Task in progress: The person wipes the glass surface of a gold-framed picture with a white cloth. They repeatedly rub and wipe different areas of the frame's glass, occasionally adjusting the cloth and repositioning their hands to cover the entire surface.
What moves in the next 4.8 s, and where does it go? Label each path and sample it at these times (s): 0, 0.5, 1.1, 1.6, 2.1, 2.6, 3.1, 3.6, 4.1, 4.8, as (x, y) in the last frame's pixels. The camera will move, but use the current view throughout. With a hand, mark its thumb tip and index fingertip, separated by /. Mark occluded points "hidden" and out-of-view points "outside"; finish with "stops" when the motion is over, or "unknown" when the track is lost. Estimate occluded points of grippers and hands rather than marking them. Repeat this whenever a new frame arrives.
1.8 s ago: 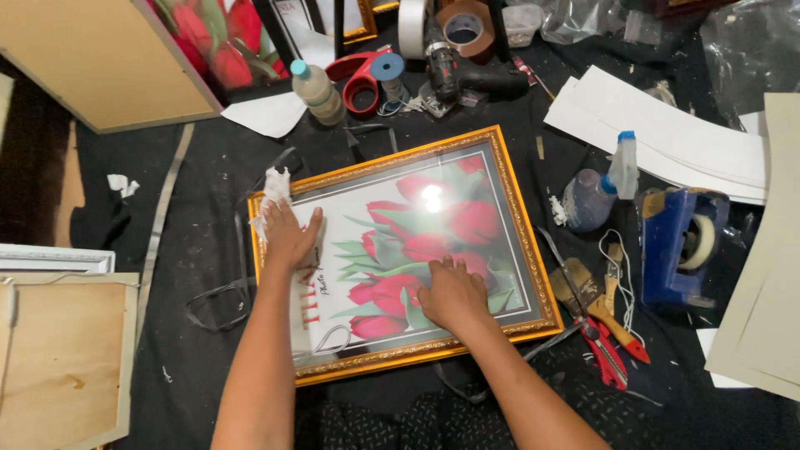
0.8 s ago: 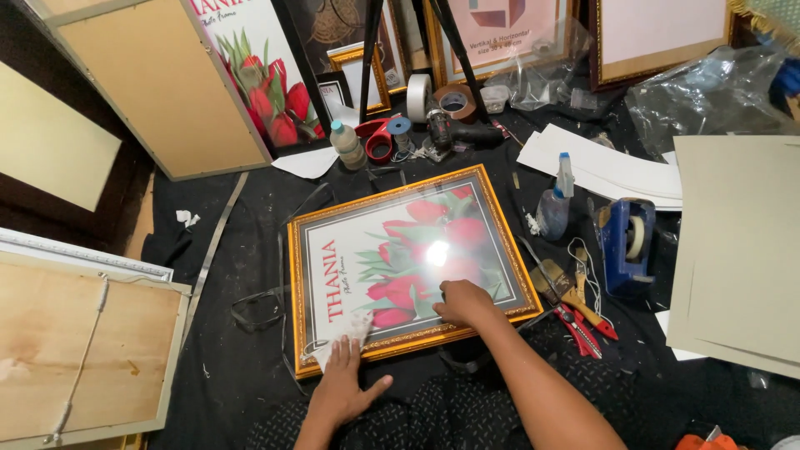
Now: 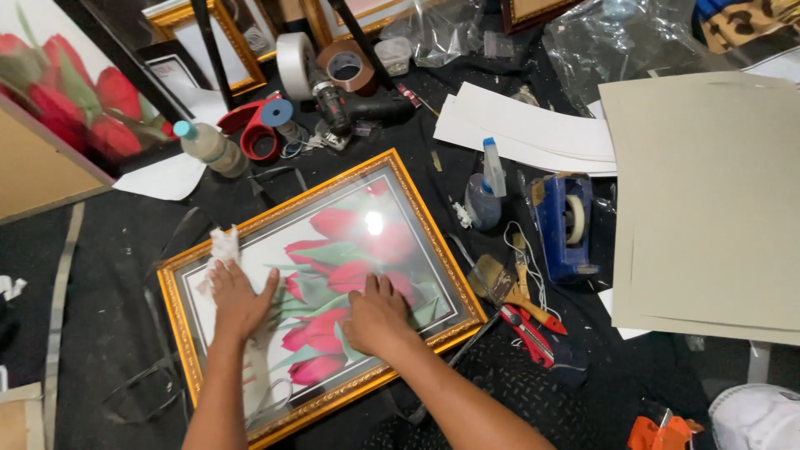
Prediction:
white cloth: (222, 255) (256, 293) (309, 384) (286, 271) (280, 220) (346, 371) (327, 254) (302, 208) (340, 305) (356, 369)
left hand: (278, 269)/(228, 265) (314, 327)/(259, 296) (370, 427)/(320, 380) (340, 305)/(295, 277) (337, 250)/(292, 229) (405, 419)/(358, 366) (357, 303)/(331, 263) (348, 234)/(310, 217) (386, 345)/(355, 305) (414, 409)/(375, 364)
right hand: (345, 324)/(355, 297) (339, 320)/(350, 296) (359, 346)/(368, 328) (351, 320)/(361, 293) (354, 302)/(361, 285) (362, 313)/(364, 289) (352, 290)/(369, 284) (349, 289)/(369, 284) (354, 289)/(370, 285) (374, 323)/(388, 315)

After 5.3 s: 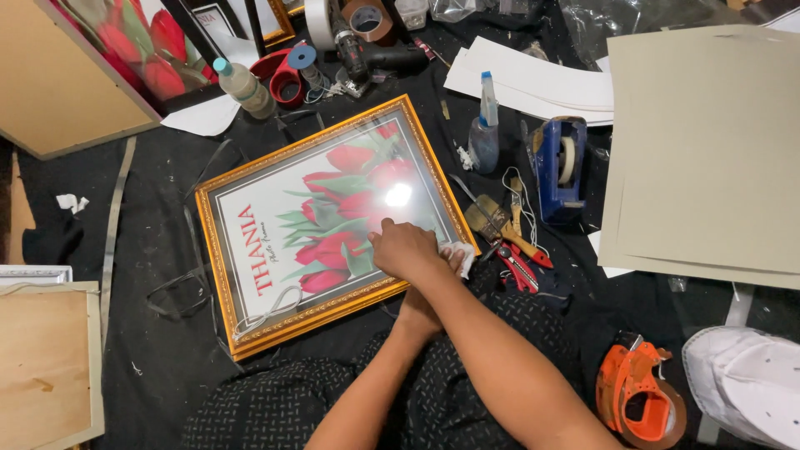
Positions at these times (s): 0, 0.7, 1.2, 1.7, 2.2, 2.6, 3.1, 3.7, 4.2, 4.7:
white cloth: (456, 257) (349, 297) (232, 324) (221, 298) (204, 202) (202, 177) (281, 148) (400, 100) (439, 174) (431, 268)
left hand: (460, 305)/(449, 288) (377, 336)/(356, 298) (284, 316)/(243, 328) (263, 293)/(230, 296) (239, 204)/(211, 209) (231, 174)/(208, 185) (319, 163)/(294, 156) (427, 124)/(406, 104) (456, 209)/(440, 176) (467, 316)/(458, 279)
right hand: (374, 235)/(388, 235) (378, 234)/(396, 229) (378, 245)/(395, 236) (374, 249)/(389, 236) (368, 243)/(385, 235) (365, 242)/(381, 235) (348, 253)/(359, 243) (352, 264)/(349, 270) (374, 281)/(392, 301) (382, 225)/(376, 235)

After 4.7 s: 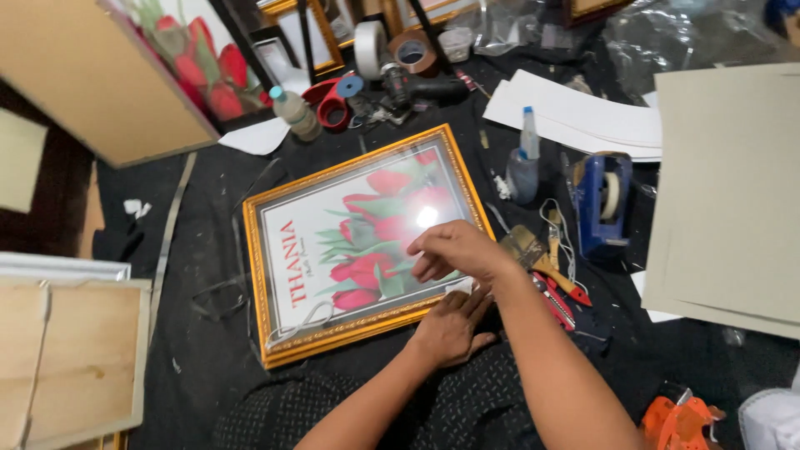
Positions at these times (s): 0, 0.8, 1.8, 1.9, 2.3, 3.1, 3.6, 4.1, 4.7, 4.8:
white cloth: (460, 288) (312, 308) (330, 269) (299, 278) (324, 262) (400, 237) (360, 289) (359, 292) (338, 311) (341, 309)
left hand: (495, 340)/(487, 301) (376, 309)/(329, 307) (358, 295)/(337, 280) (329, 296)/(307, 288) (375, 273)/(337, 272) (433, 276)/(409, 250) (391, 329)/(361, 301) (402, 335)/(372, 304) (383, 341)/(356, 314) (387, 347)/(356, 317)
right hand: (415, 242)/(409, 251) (429, 247)/(435, 239) (427, 248)/(434, 243) (426, 249)/(434, 244) (425, 239)/(434, 236) (428, 223)/(435, 225) (420, 250)/(428, 243) (373, 285)/(377, 273) (364, 304)/(351, 296) (365, 305)/(351, 297)

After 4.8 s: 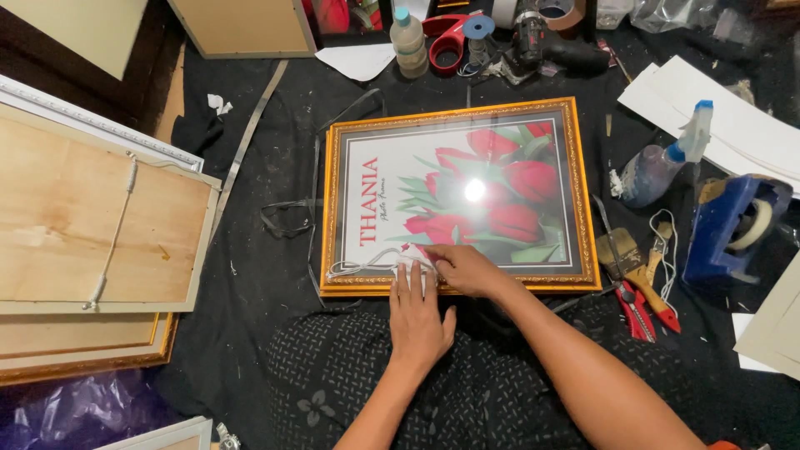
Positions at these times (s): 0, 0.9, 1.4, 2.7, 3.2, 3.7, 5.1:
white cloth: (414, 259) (427, 243) (369, 255) (338, 240) (441, 194) (546, 147) (342, 121)
left hand: (453, 309)/(431, 272) (444, 285)/(435, 269) (416, 264)/(379, 252) (384, 248)/(351, 238) (553, 282)/(545, 243) (591, 186)/(550, 153) (371, 133)/(347, 128)
right hand: (439, 262)/(423, 250) (453, 257)/(439, 252) (489, 229)/(475, 218) (507, 222)/(497, 215) (511, 204)/(500, 199) (520, 188)/(513, 178) (534, 178)/(525, 174)

